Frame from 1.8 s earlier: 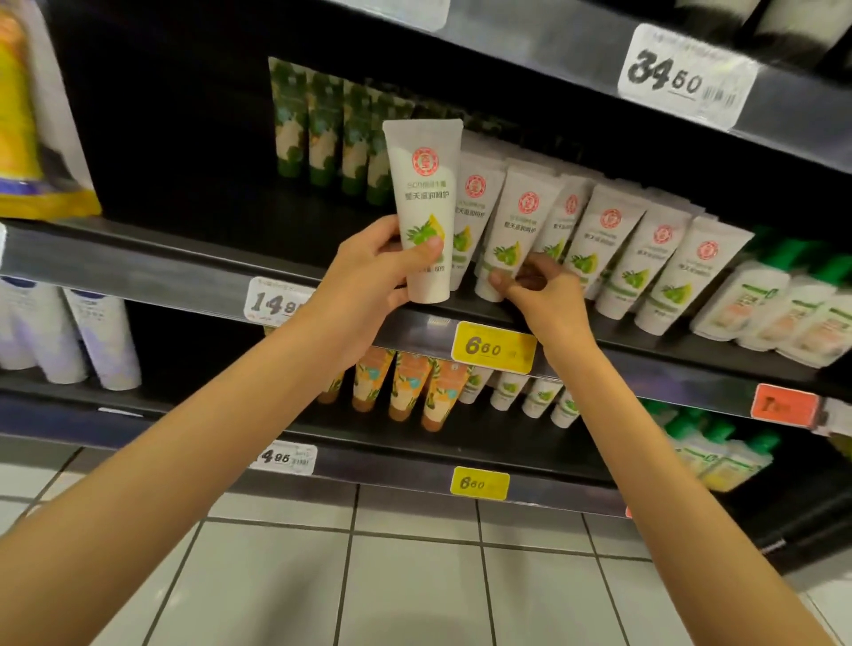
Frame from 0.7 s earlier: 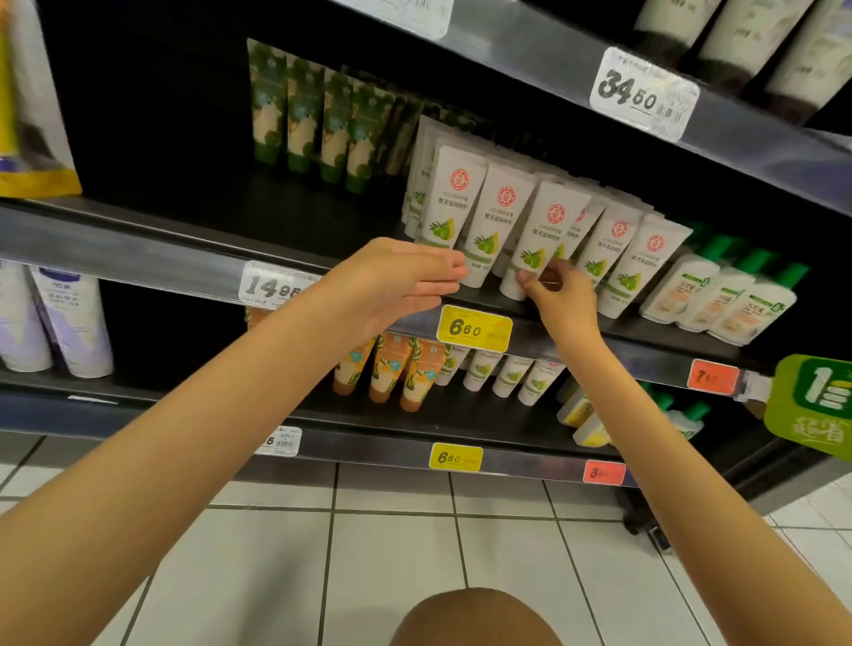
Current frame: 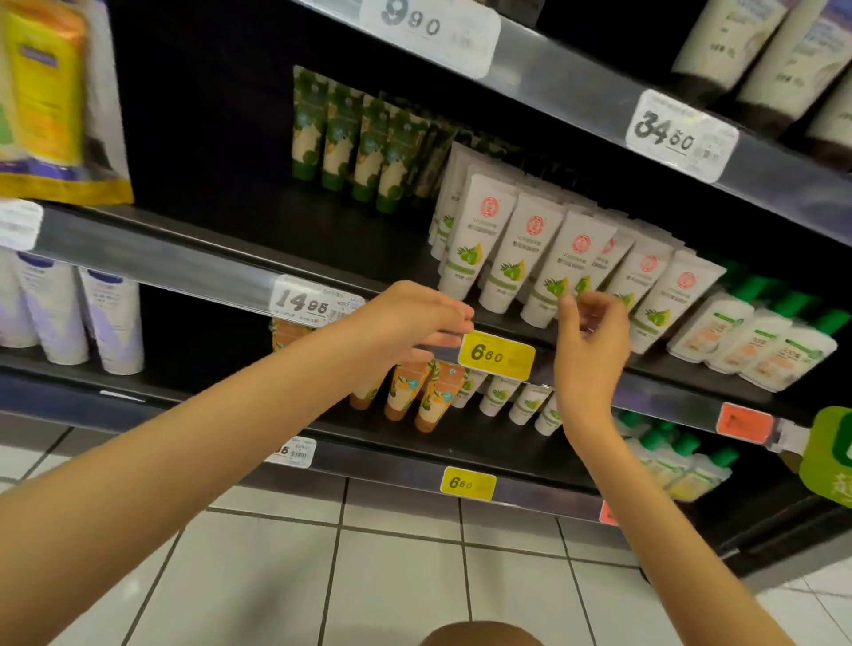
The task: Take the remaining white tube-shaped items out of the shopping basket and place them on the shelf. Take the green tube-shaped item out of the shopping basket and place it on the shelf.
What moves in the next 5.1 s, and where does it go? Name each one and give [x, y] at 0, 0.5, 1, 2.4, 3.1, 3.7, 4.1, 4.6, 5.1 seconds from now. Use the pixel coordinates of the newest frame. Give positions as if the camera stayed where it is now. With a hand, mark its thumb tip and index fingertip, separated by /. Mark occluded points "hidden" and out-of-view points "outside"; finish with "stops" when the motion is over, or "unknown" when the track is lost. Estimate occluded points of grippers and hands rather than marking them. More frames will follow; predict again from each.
green patterned tube: hidden hidden hidden hidden hidden outside [244, 143] [289, 130] [301, 127]
green patterned tube: hidden hidden hidden hidden hidden outside [17, 61] [183, 120] [207, 130]
left hand: [471, 315]/[478, 307] outside unknown
right hand: [563, 290]/[574, 287] outside unknown

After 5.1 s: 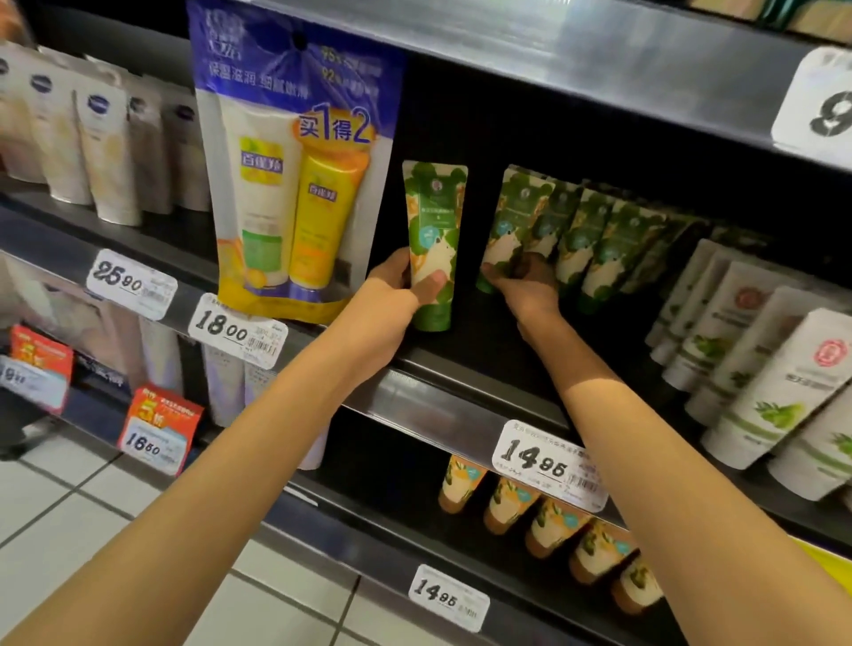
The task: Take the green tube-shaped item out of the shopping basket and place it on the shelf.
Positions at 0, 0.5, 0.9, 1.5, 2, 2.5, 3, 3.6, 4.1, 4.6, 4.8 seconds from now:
green patterned tube: [433, 245] [455, 257] [560, 251] stops
left hand: [441, 275]/[435, 254] [450, 284]/[464, 263] [435, 280]/[451, 265] [437, 282]/[448, 268] [403, 311]/[417, 292] unknown
right hand: [482, 263]/[508, 256] [442, 302]/[449, 275] [538, 276]/[557, 263] [543, 279]/[565, 258] [527, 303]/[532, 296] unknown

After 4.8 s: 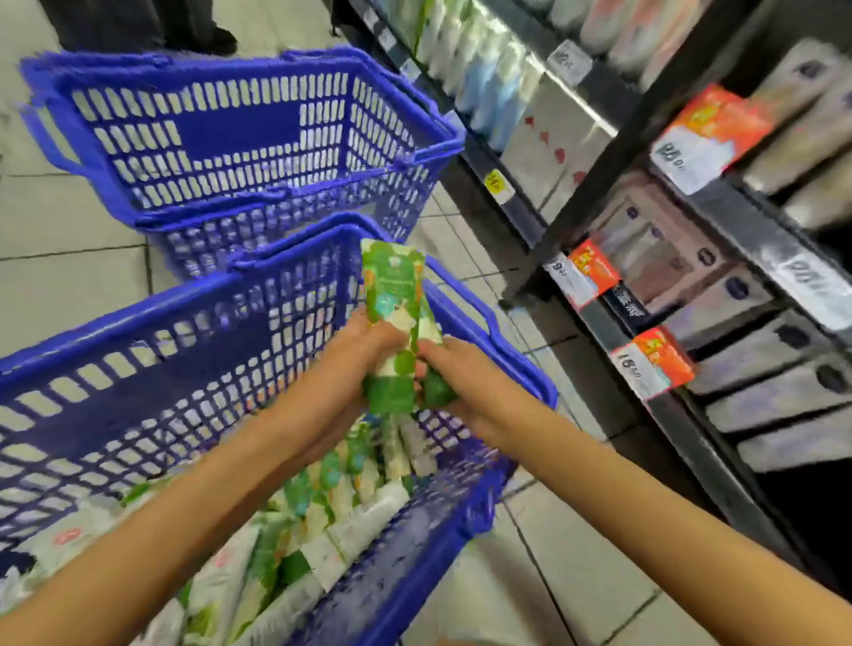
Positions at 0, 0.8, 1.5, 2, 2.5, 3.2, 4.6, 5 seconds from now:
green patterned tube: [430, 357] outside outside outside stops
green patterned tube: [391, 326] outside outside outside outside outside hidden hidden
left hand: [404, 330]/[417, 315] outside outside outside outside outside [483, 479]/[486, 463] [277, 519]/[292, 499]
right hand: [404, 341]/[407, 351] outside outside outside outside outside [635, 513]/[621, 501] [397, 474]/[390, 476]

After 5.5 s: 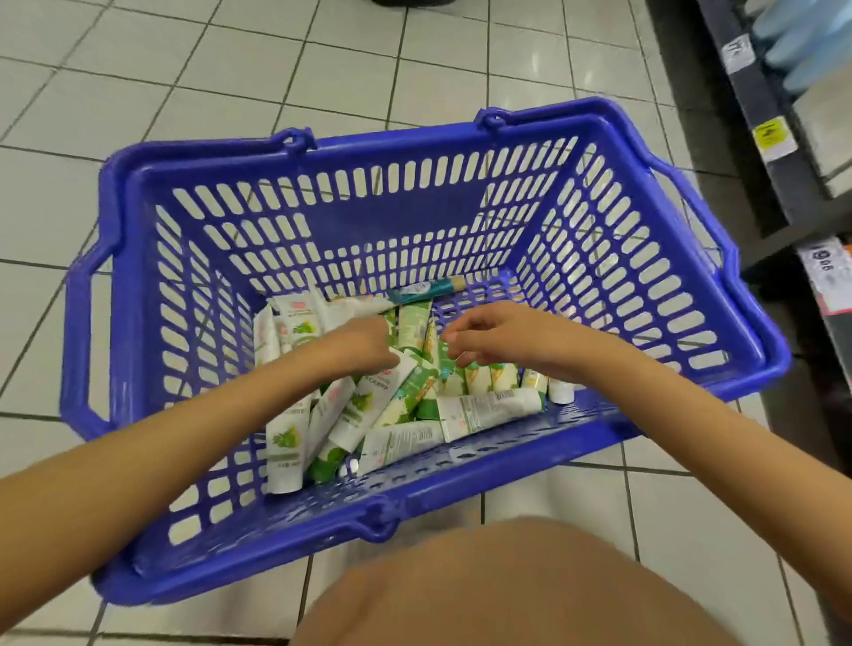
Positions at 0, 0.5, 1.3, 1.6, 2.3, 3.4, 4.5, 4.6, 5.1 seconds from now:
white tube with red logo: [399, 444] [392, 445] [516, 305] outside hidden hidden hidden hidden hidden
white tube with red logo: [371, 398] [389, 338] [474, 187] outside hidden hidden hidden hidden hidden
left hand: [394, 355]/[384, 340] [414, 314]/[404, 306] [469, 165]/[505, 190] outside unknown
right hand: [443, 341]/[438, 348] [413, 445]/[418, 426] [503, 270]/[481, 294] outside unknown

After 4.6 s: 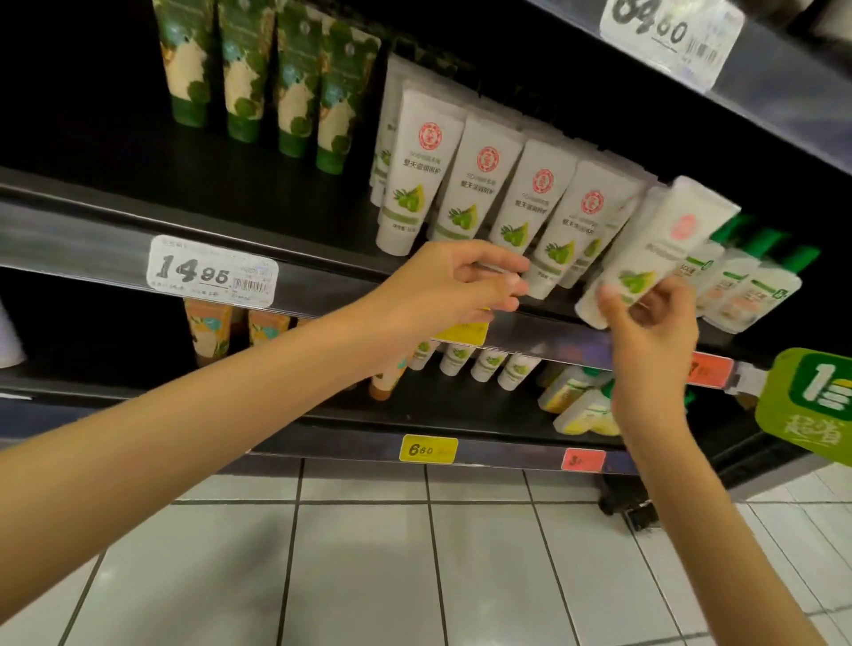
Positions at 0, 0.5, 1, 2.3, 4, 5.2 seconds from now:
white tube with red logo: [655, 253] [615, 244] [587, 250] hidden hidden hidden
left hand: [522, 279]/[535, 261] [482, 264]/[499, 254] [379, 287]/[396, 278] unknown
right hand: [598, 284]/[627, 270] [570, 275]/[602, 258] [383, 309]/[379, 281] unknown

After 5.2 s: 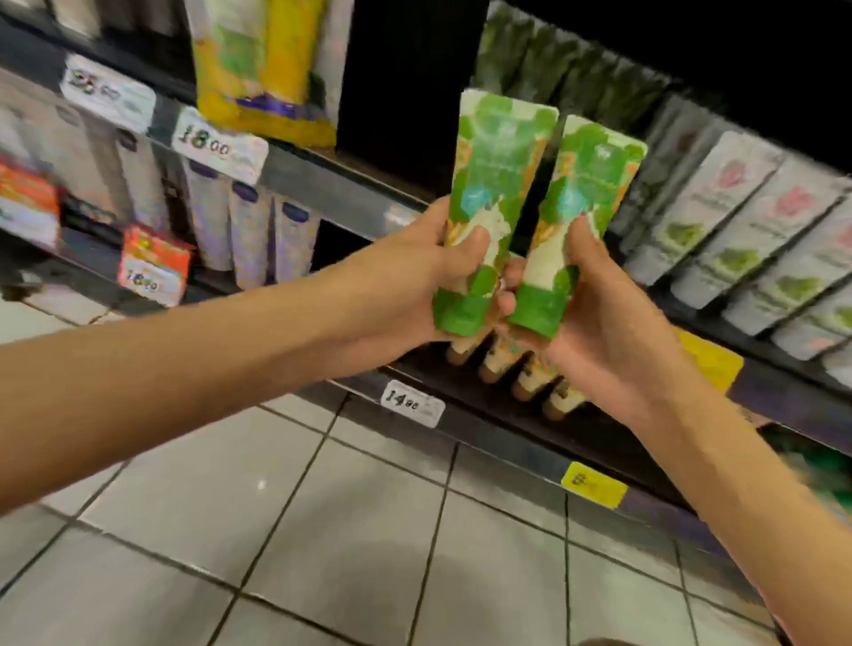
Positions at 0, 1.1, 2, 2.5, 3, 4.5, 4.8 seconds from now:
green patterned tube: [575, 226] [487, 94] [484, 83] [481, 75] [481, 75] [487, 78] [480, 83]
green patterned tube: [487, 213] [425, 66] [465, 81] [530, 100] [539, 101] [529, 96] [528, 98]
left hand: [497, 237]/[524, 211] [429, 100]/[416, 78] [440, 96]/[462, 96] [435, 123]/[447, 117] [436, 118]/[432, 101] [479, 137]/[452, 110] [455, 128]/[435, 113]
right hand: [569, 220]/[505, 228] [458, 136]/[474, 126] [435, 144]/[452, 103] [494, 142]/[515, 134] [506, 141]/[526, 137] [499, 144]/[522, 141] [516, 138]/[537, 146]

